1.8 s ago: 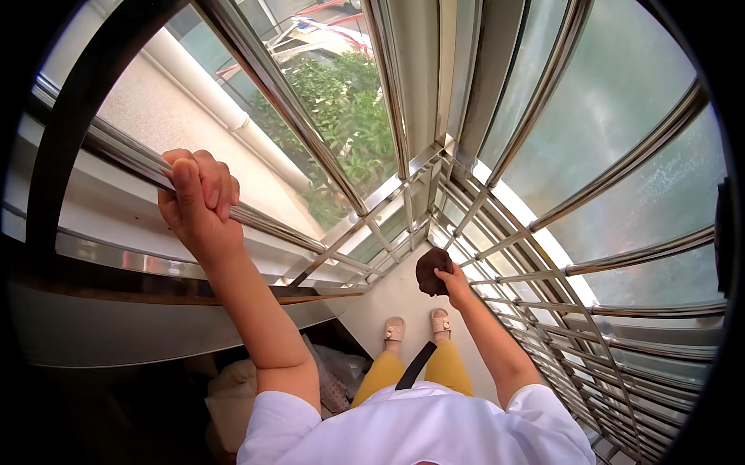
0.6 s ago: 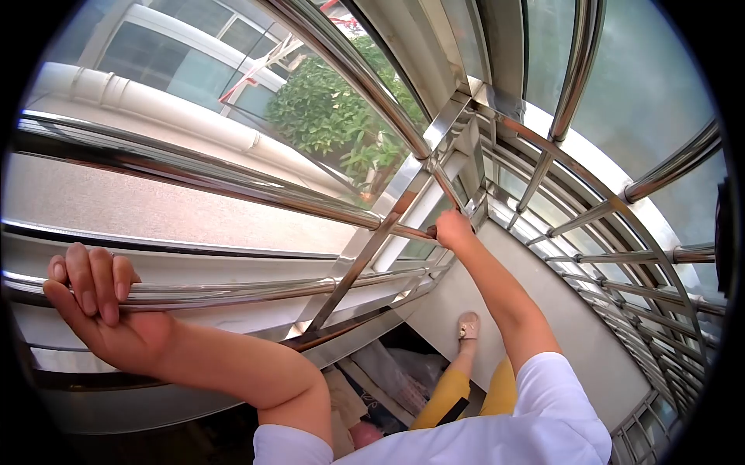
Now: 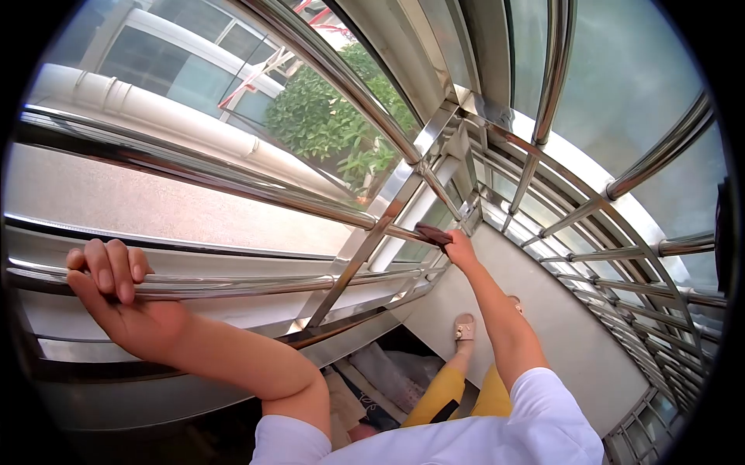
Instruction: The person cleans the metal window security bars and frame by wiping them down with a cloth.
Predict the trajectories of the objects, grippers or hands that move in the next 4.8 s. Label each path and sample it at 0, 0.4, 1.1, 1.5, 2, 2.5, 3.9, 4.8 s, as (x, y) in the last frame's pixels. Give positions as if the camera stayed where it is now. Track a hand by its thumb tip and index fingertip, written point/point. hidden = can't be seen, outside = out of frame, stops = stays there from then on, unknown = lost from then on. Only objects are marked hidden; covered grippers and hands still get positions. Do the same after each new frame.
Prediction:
dark brown cleaning cloth: (434, 236) (486, 219) (445, 166) (441, 175) (443, 171) (444, 184) (444, 170) (447, 171)
left hand: (79, 276)/(82, 257) (283, 187)/(264, 177) (273, 184)/(310, 186) (281, 181)/(310, 184) (288, 180)/(312, 183) (295, 178)/(314, 183) (304, 179)/(316, 183) (304, 178)/(314, 191)
right hand: (450, 245)/(444, 239) (484, 232)/(484, 219) (445, 174)/(445, 164) (442, 178)/(441, 166) (446, 170)/(442, 163) (444, 181)/(451, 164) (443, 169)/(449, 167) (445, 178)/(447, 165)

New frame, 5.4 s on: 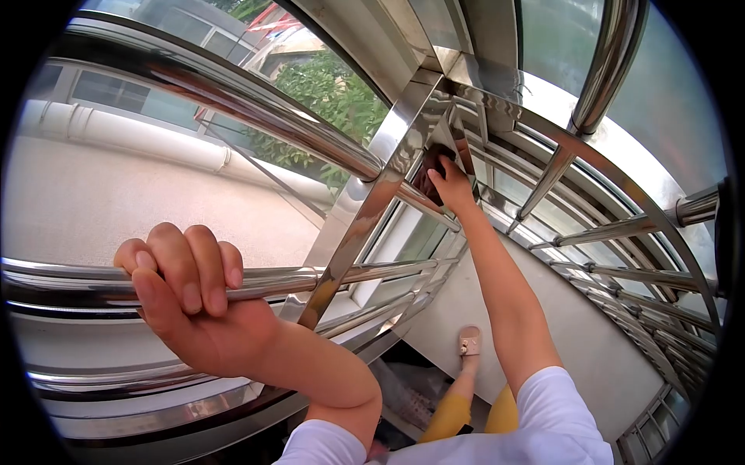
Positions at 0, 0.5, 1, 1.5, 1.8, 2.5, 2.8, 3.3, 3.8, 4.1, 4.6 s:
dark brown cleaning cloth: (435, 167) (466, 206) (417, 198) (393, 236) (405, 222) (393, 262) (375, 267) (393, 247) (437, 291) (435, 243) (381, 289)
left hand: (134, 273)/(159, 271) (139, 271)/(155, 262) (134, 272)/(152, 266) (134, 267)/(152, 267) (132, 269)/(151, 274) (141, 275)/(152, 299) (127, 269)/(136, 300) (131, 272)/(138, 301) (142, 272)/(153, 300) (143, 275)/(151, 294) (144, 272)/(149, 289)
right hand: (427, 176)/(433, 159) (470, 215)/(468, 204) (402, 199)/(416, 185) (393, 252)/(389, 237) (408, 232)/(409, 211) (395, 289)/(386, 275) (375, 289)/(366, 279) (380, 263)/(390, 246) (448, 286)/(440, 275) (439, 259)/(435, 248) (397, 293)/(388, 282)

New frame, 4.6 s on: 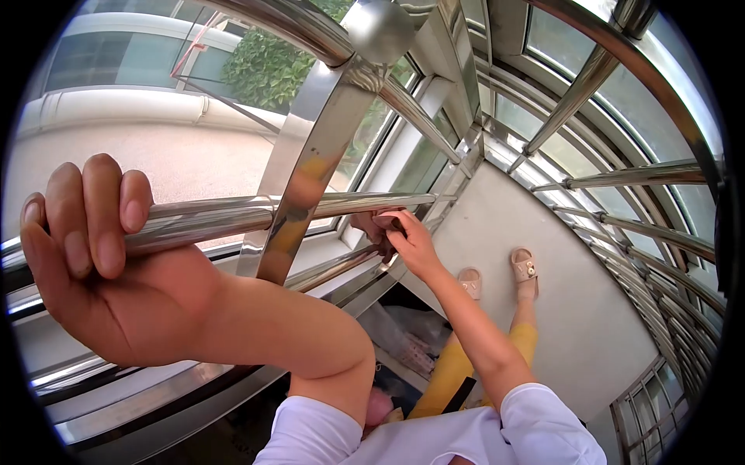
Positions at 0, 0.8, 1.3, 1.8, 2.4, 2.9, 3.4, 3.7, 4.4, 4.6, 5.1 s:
dark brown cleaning cloth: (375, 228) (474, 246) (435, 64) (449, 64) (447, 87) (425, 73) outside outside hidden hidden hidden
left hand: (43, 234)/(51, 255) (34, 249)/(58, 271) (43, 231)/(64, 234) (37, 241)/(59, 230) (45, 234)/(51, 233) (46, 246)/(63, 254) (85, 219)/(87, 235) (66, 229)/(75, 257) (84, 189)/(91, 232) (81, 187)/(94, 241) (78, 191)/(91, 249)
right hand: (392, 231)/(382, 220) (481, 242)/(477, 228) (413, 72)/(426, 40) (414, 74)/(431, 47) (428, 89)/(448, 81) (414, 80)/(410, 35) unknown

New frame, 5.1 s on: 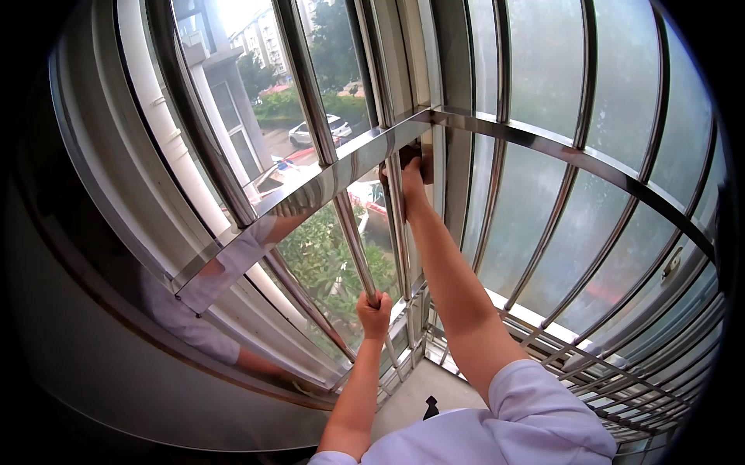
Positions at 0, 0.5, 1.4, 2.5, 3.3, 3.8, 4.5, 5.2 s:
dark brown cleaning cloth: (404, 160) (420, 237) (468, 327) (442, 148) (444, 243) (448, 94) (445, 198) (482, 341)
left hand: (385, 293)/(379, 303) (384, 294)/(378, 302) (456, 322)/(455, 311) (403, 208)/(396, 207) (406, 208)/(397, 206) (403, 209)/(395, 207) (407, 207)/(399, 205) (414, 219)/(396, 208)
right hand: (392, 158)/(391, 159) (418, 239)/(418, 232) (473, 303)/(469, 295) (450, 152)/(445, 136) (449, 237)/(444, 233) (440, 111)/(437, 99) (445, 210)/(436, 198) (491, 320)/(478, 315)

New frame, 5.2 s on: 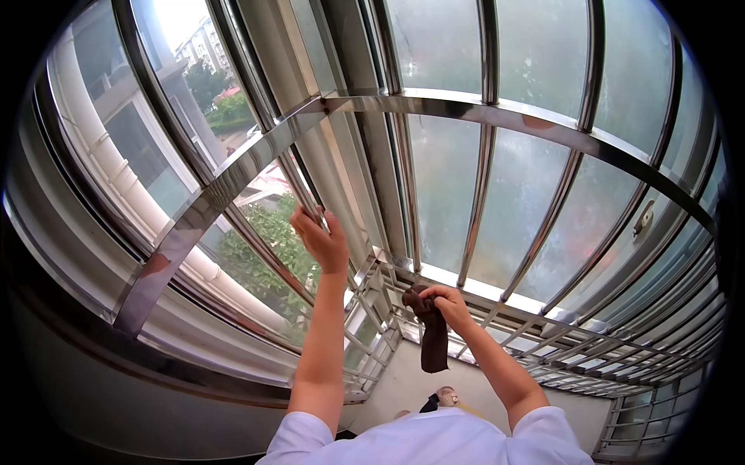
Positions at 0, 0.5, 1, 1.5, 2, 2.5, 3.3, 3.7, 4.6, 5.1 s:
dark brown cleaning cloth: (430, 325) (483, 329) (468, 307) (461, 302) (459, 301) (455, 301) (386, 214) (399, 144) (455, 93) (365, 172)
left hand: (327, 213)/(306, 205) (392, 188)/(381, 183) (403, 189)/(383, 179) (415, 175)/(380, 148) (406, 159)/(379, 131) (398, 179)/(393, 162) (382, 209)/(357, 193) (423, 143)/(421, 119) (474, 123)/(478, 99) (368, 159)/(339, 151)
right hand: (436, 302)/(422, 298) (493, 321)/(483, 292) (479, 303)/(477, 269) (470, 296)/(469, 269) (468, 298)/(467, 271) (467, 300)/(466, 281) (445, 255)/(440, 238) (482, 250)/(478, 244) (573, 183)/(592, 167) (572, 194)/(548, 185)

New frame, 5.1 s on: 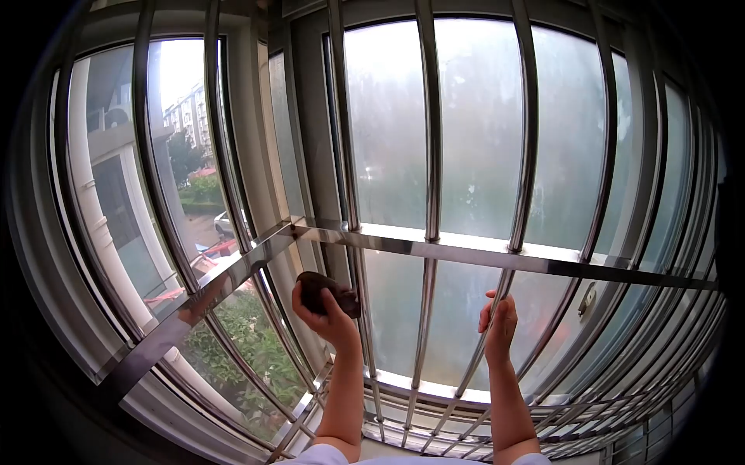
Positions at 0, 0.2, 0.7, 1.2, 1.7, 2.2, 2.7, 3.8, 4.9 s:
dark brown cleaning cloth: (326, 295) (363, 207) (365, 93) (479, 114) (429, 42) (466, 182) (397, 157) (617, 91) (611, 206)
left hand: (329, 284)/(305, 276) (380, 216)/(364, 197) (375, 87)/(363, 70) (490, 158)/(513, 150) (455, 47)/(455, 19) (449, 180)/(481, 194) (390, 130)/(423, 93) (613, 102)/(629, 87) (625, 189)/(629, 177)
right hand: (505, 302)/(486, 297) (506, 302)/(485, 297) (505, 304)/(485, 297) (503, 303)/(486, 297) (500, 304)/(485, 298) (503, 304)/(487, 296) (489, 329)/(499, 305) (601, 329)/(597, 316) (598, 329)/(597, 315)

